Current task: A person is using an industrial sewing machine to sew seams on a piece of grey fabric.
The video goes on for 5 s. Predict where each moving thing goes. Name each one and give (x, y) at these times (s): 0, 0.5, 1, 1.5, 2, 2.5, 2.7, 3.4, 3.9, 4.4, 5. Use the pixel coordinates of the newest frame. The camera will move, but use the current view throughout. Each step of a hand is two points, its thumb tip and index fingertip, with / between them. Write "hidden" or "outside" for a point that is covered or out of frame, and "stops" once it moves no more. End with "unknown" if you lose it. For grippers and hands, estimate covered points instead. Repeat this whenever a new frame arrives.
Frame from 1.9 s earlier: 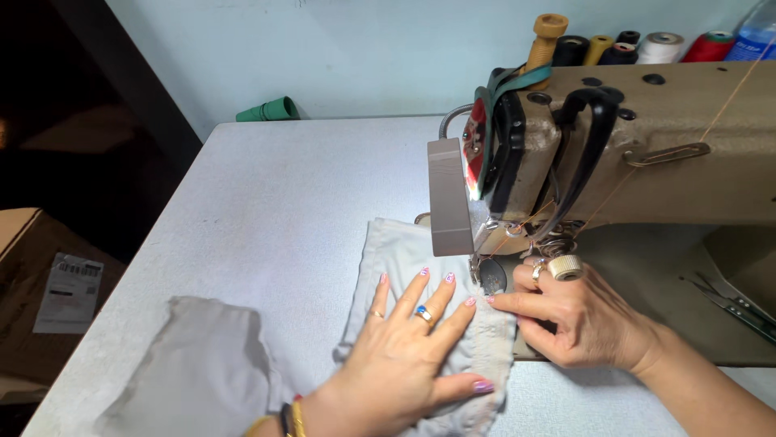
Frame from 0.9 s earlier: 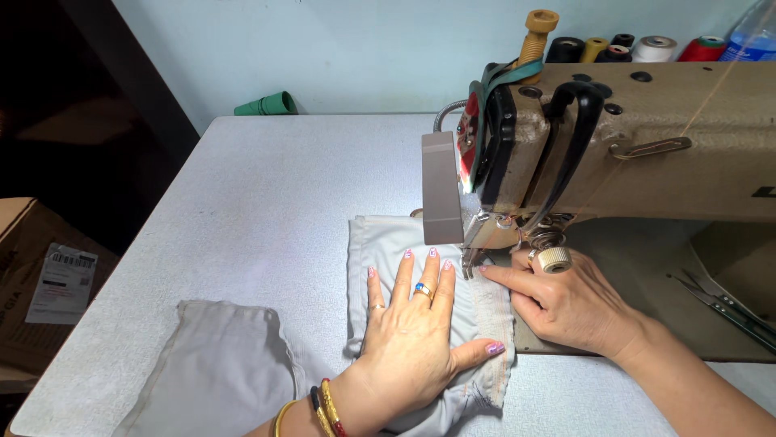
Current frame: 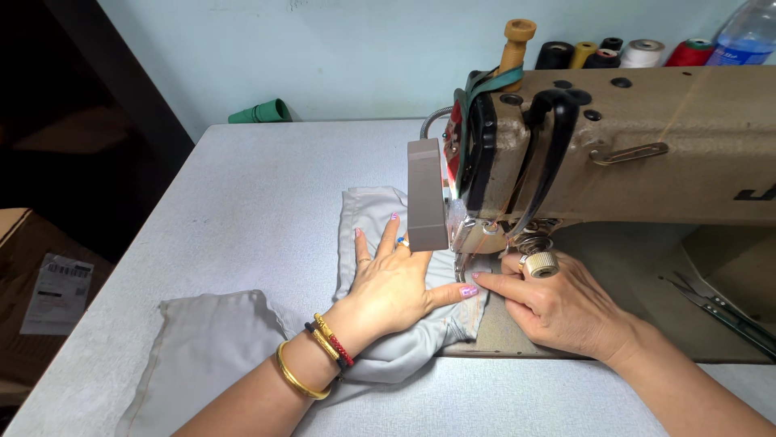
light grey fabric piece: (382, 352) (407, 322) (369, 349) (355, 313) (354, 309) (355, 292) (354, 278) (371, 304) (373, 286) (411, 308) (420, 341)
left hand: (473, 288)/(437, 231) (439, 355)/(429, 260) (425, 321)/(404, 243) (474, 333)/(445, 279) (480, 350)/(442, 278) (476, 327)/(442, 258) (472, 316)/(448, 251) (450, 291)/(459, 236) (363, 318)/(331, 264) unknown
right hand: (511, 287)/(477, 279) (500, 317)/(460, 315) (505, 360)/(467, 381) (518, 360)/(471, 384) (514, 356)/(474, 384) (500, 348)/(466, 354) (490, 346)/(461, 339) (488, 333)/(457, 306) (501, 304)/(477, 282) (481, 338)/(449, 321) (495, 330)/(470, 319)

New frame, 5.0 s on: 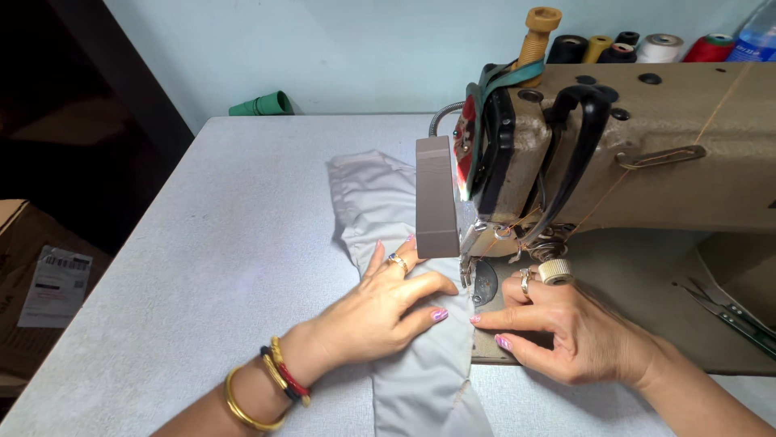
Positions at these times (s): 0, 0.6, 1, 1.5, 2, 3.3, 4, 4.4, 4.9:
light grey fabric piece: (424, 346) (401, 264) (398, 259) (401, 247) (421, 281) (406, 286) (481, 320) (499, 337) (505, 343)
left hand: (438, 313)/(453, 293) (462, 357)/(469, 318) (461, 355)/(475, 321) (457, 348)/(473, 316) (449, 324)/(470, 297) (388, 240)/(393, 209) (449, 431)/(386, 424) (405, 371)/(428, 336) (405, 377)/(426, 357)
right hand: (503, 336)/(477, 324) (503, 329)/(483, 317) (502, 320)/(489, 314) (502, 315)/(490, 311) (501, 311)/(492, 311) (457, 390)/(489, 351) (549, 266)/(579, 279) (504, 290)/(494, 261) (502, 287)/(487, 258)

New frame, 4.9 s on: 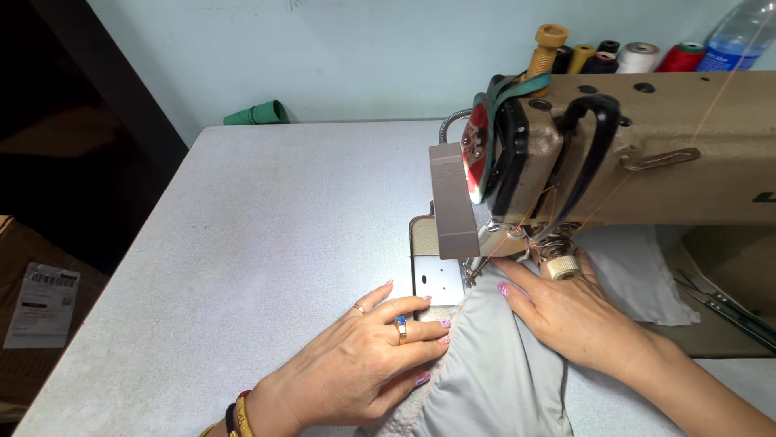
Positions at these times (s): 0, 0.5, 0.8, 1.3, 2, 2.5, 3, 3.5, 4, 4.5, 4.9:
light grey fabric piece: (515, 340) (513, 342) (514, 336) (518, 324) (526, 316) (510, 320) (516, 340) (520, 338) (527, 322) (528, 302) (502, 299)
left hand: (424, 377)/(442, 357) (429, 382)/(450, 352) (454, 395)/(462, 345) (476, 377)/(475, 328) (478, 341)/(477, 298) (493, 393)/(478, 342) (486, 387)/(478, 340) (486, 382)/(466, 328) (478, 351)/(461, 300) (465, 320)/(459, 274) (450, 333)/(469, 326)
right hand: (507, 287)/(490, 259) (508, 282)/(491, 256) (508, 271)/(505, 265) (505, 236)/(511, 249) (524, 234)/(526, 244) (502, 339)/(499, 279) (510, 324)/(503, 266) (508, 313)/(502, 259) (509, 277)/(502, 240) (506, 270)/(500, 238) (502, 318)/(489, 269)

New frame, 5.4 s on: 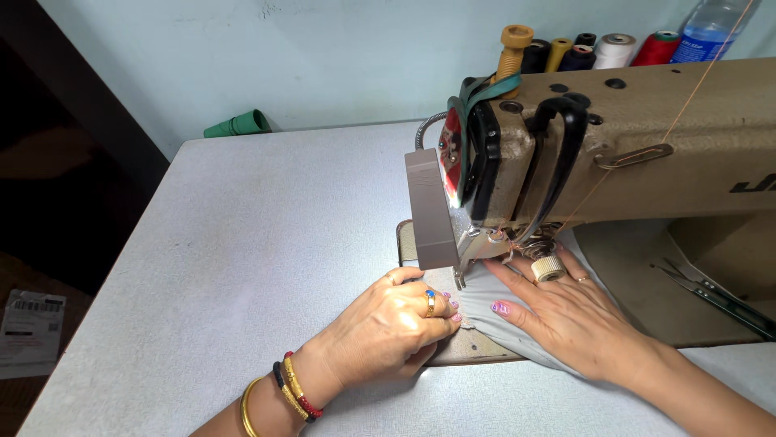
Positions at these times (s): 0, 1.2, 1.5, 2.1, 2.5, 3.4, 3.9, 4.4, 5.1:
light grey fabric piece: (491, 295) (500, 287) (496, 280) (351, 279) (340, 340) (359, 355) (358, 341) (356, 308) (416, 342)
left hand: (439, 332)/(458, 325) (447, 223)/(446, 214) (453, 219)/(445, 210) (383, 354)/(380, 361) (467, 394)/(461, 314) (502, 368)/(451, 291) (495, 334)/(444, 265) (481, 312)/(438, 246) outside
right hand: (501, 309)/(486, 263) (475, 258)/(476, 237) (499, 253)/(520, 263) (492, 289)/(493, 290) (484, 294)/(487, 273) (491, 299)/(488, 273) (490, 284)/(486, 263) (495, 284)/(483, 276) (506, 319)/(471, 316)

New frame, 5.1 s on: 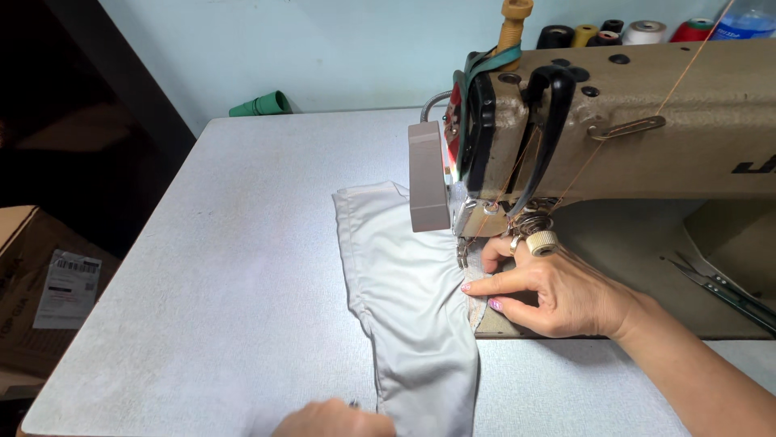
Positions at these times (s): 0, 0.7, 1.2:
light grey fabric piece: (412, 316) (404, 316) (411, 281)
left hand: (393, 429)/outside (393, 292)/(402, 263) (478, 392)/(455, 355)
right hand: (502, 299)/(467, 295) (487, 328)/(451, 321) (506, 302)/(487, 306)

